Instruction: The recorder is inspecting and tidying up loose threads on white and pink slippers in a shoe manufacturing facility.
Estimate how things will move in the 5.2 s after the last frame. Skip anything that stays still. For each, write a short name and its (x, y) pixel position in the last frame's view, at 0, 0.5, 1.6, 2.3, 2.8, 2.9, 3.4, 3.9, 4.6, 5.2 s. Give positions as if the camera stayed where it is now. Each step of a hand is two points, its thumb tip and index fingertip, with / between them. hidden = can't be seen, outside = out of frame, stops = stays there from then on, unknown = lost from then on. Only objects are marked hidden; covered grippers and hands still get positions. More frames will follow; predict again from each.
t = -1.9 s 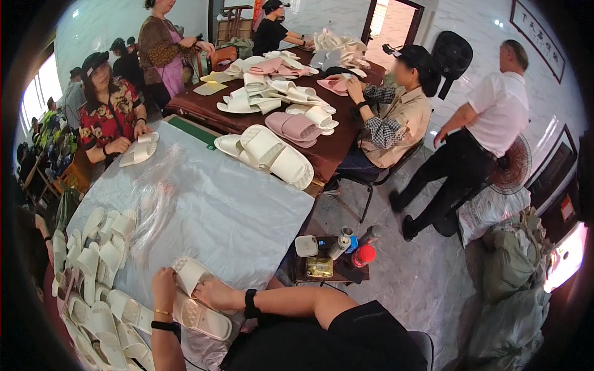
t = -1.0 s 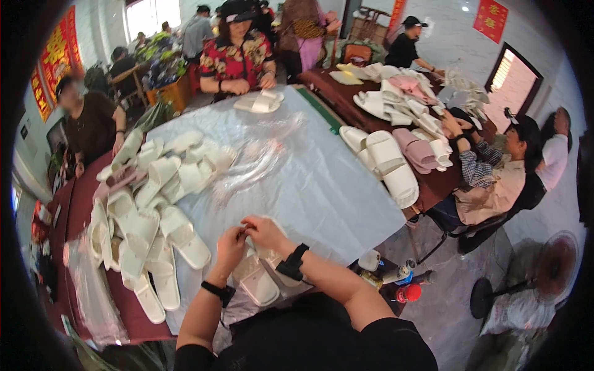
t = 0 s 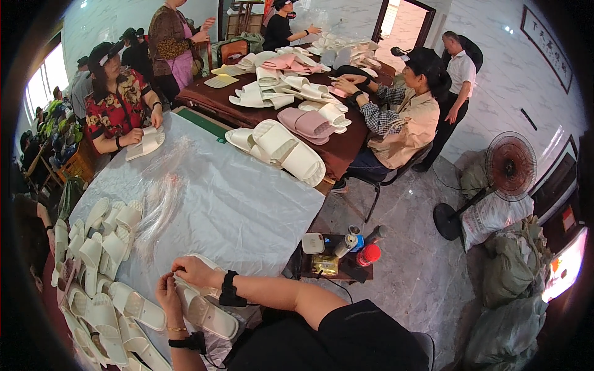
white slipper: (210, 273) (209, 271) (208, 270) (223, 280) (222, 279) (222, 280) (218, 278) (217, 282) stops
left hand: (170, 279)/(172, 274) (169, 276)/(172, 275) (167, 279)/(169, 277) (179, 269)/(181, 266) (178, 268)/(181, 265) (180, 268)/(181, 266) (182, 268)/(181, 265) (179, 277)/(181, 275) stops
right hand: (177, 272)/(175, 270) (178, 274)/(176, 271) (180, 276)/(179, 274) (189, 265)/(189, 264) (188, 264)/(188, 264) (188, 265)/(189, 265) (189, 264)/(189, 263) (186, 274)/(184, 271) stops

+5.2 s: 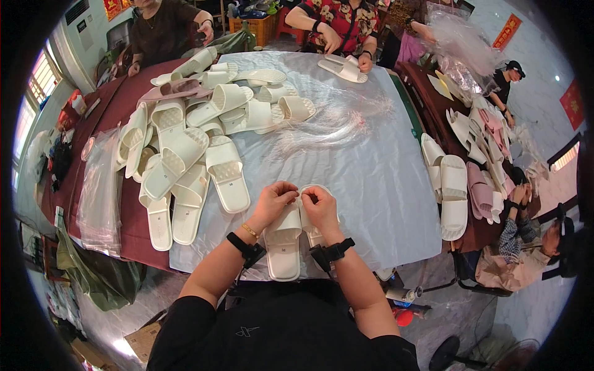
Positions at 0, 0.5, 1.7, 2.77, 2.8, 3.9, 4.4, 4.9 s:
white slipper: (282, 241) (282, 243) (289, 253) (278, 260) (279, 260) (258, 225) (180, 145) (167, 143)
white slipper: (315, 226) (316, 225) (319, 219) (326, 221) (327, 221) (313, 225) (211, 157) (203, 127)
left hand: (295, 193)/(297, 190) (295, 195)/(296, 192) (290, 194)/(289, 192) (306, 192)/(303, 185) (305, 191)/(301, 184) (298, 223)/(292, 214) (190, 148)/(186, 134) (187, 157)/(179, 143)
right hand: (305, 195)/(305, 194) (305, 195)/(305, 194) (298, 197)/(299, 192) (316, 192)/(316, 190) (318, 191)/(318, 190) (340, 209)/(335, 215) (332, 217)/(328, 223) (434, 221)/(448, 224)

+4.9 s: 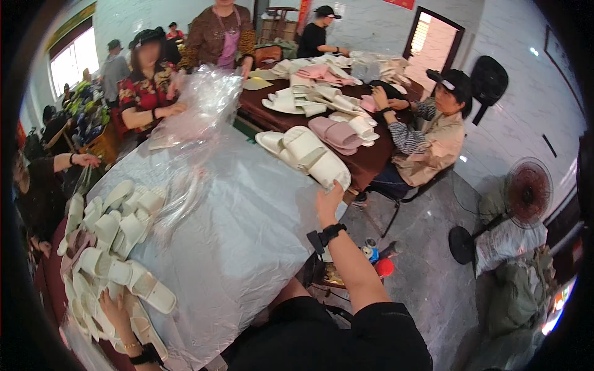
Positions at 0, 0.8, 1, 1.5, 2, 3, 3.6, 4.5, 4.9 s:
white slipper: (319, 161) (314, 169) (315, 169) (278, 212) (235, 261) (215, 291) (216, 293) (219, 303) (219, 303)
white slipper: hidden (293, 149) (292, 147) (272, 182) (251, 216) (230, 269) (234, 269) (224, 288) (224, 288)
left hand: (117, 296)/(105, 289) (174, 300)/(166, 289) (187, 302)/(180, 292) (217, 301)/(211, 291) (223, 287)/(220, 281) (186, 258)/(187, 253) (178, 241)/(177, 241) (205, 245)/(203, 241) (201, 236)/(200, 224)
right hand: (321, 189)/(334, 180) (328, 185)/(337, 185) (327, 187)/(331, 189) (286, 239)/(286, 238) (268, 228)/(277, 215) (247, 254)/(236, 238) (245, 260)/(237, 244) (217, 234)/(209, 226) (210, 231)/(210, 234)

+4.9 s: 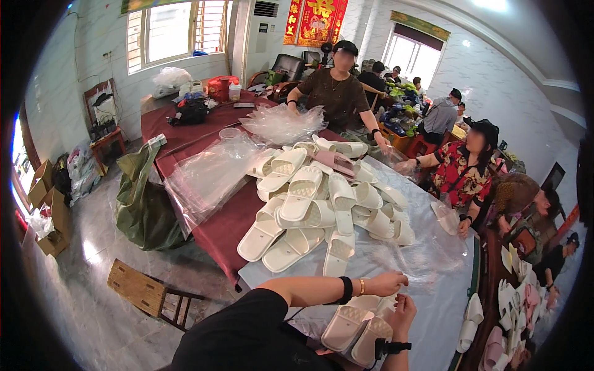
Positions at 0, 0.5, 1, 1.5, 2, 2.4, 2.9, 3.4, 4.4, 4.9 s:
left hand: (398, 291)/(405, 286) (395, 292)/(402, 282) (403, 296)/(418, 286) (399, 294)/(410, 286) (403, 293)/(417, 285) (400, 300)/(413, 295) (401, 300)/(413, 293) (391, 292)/(404, 285) unknown
right hand: (403, 296)/(398, 296) (394, 310)/(389, 311) (404, 305)/(398, 305) (388, 311)/(384, 314) (394, 312)/(388, 314) (377, 311)/(372, 314) (389, 322)/(382, 322) (423, 337)/(416, 334) outside/(432, 370) (376, 346)/(373, 341)

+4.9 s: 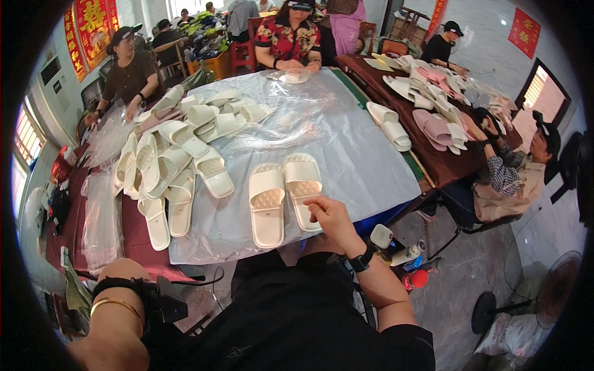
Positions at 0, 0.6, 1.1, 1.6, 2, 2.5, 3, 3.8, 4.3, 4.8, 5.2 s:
white slipper: (305, 190) (305, 190) (305, 190) (305, 190) (305, 190) (305, 190) (305, 190) (304, 189) (308, 196) (309, 200) (308, 202)
right hand: (311, 206)/(307, 205) (266, 209)/(266, 216) (258, 199)/(254, 200) (260, 199)/(259, 200) (260, 192)/(258, 194) (254, 189)/(251, 192) (254, 198)/(250, 201) (303, 214)/(298, 209) (302, 200)/(299, 196) (301, 203)/(297, 197) (296, 207)/(298, 199)

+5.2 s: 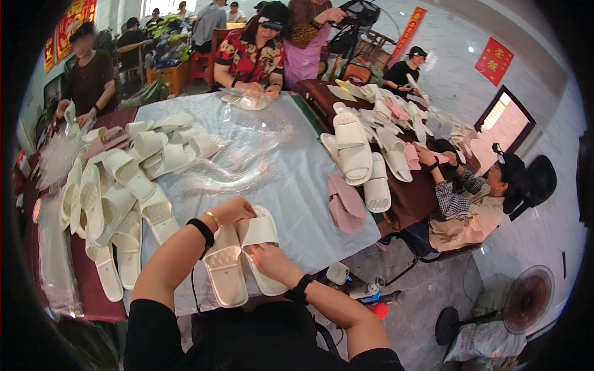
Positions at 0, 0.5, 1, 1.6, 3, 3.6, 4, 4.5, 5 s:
white slipper: (263, 249) (258, 250) (250, 248) (257, 250) (261, 255) (260, 252) (265, 251) (267, 250) (269, 249)
left hand: (252, 219)/(253, 216) (245, 221)/(251, 218) (238, 221)/(242, 220) (247, 221)/(247, 219) (249, 230)/(252, 229) (249, 225)/(247, 223) (251, 227)/(251, 224) (250, 226)/(249, 226) (256, 224)/(251, 223)
right hand: (251, 257)/(252, 248) (240, 259)/(246, 249) (234, 257)/(239, 252) (246, 258)/(244, 253) (240, 265)/(250, 255) (237, 263)/(244, 249) (241, 264)/(247, 247) (244, 262)/(251, 249) (255, 259)/(255, 255)

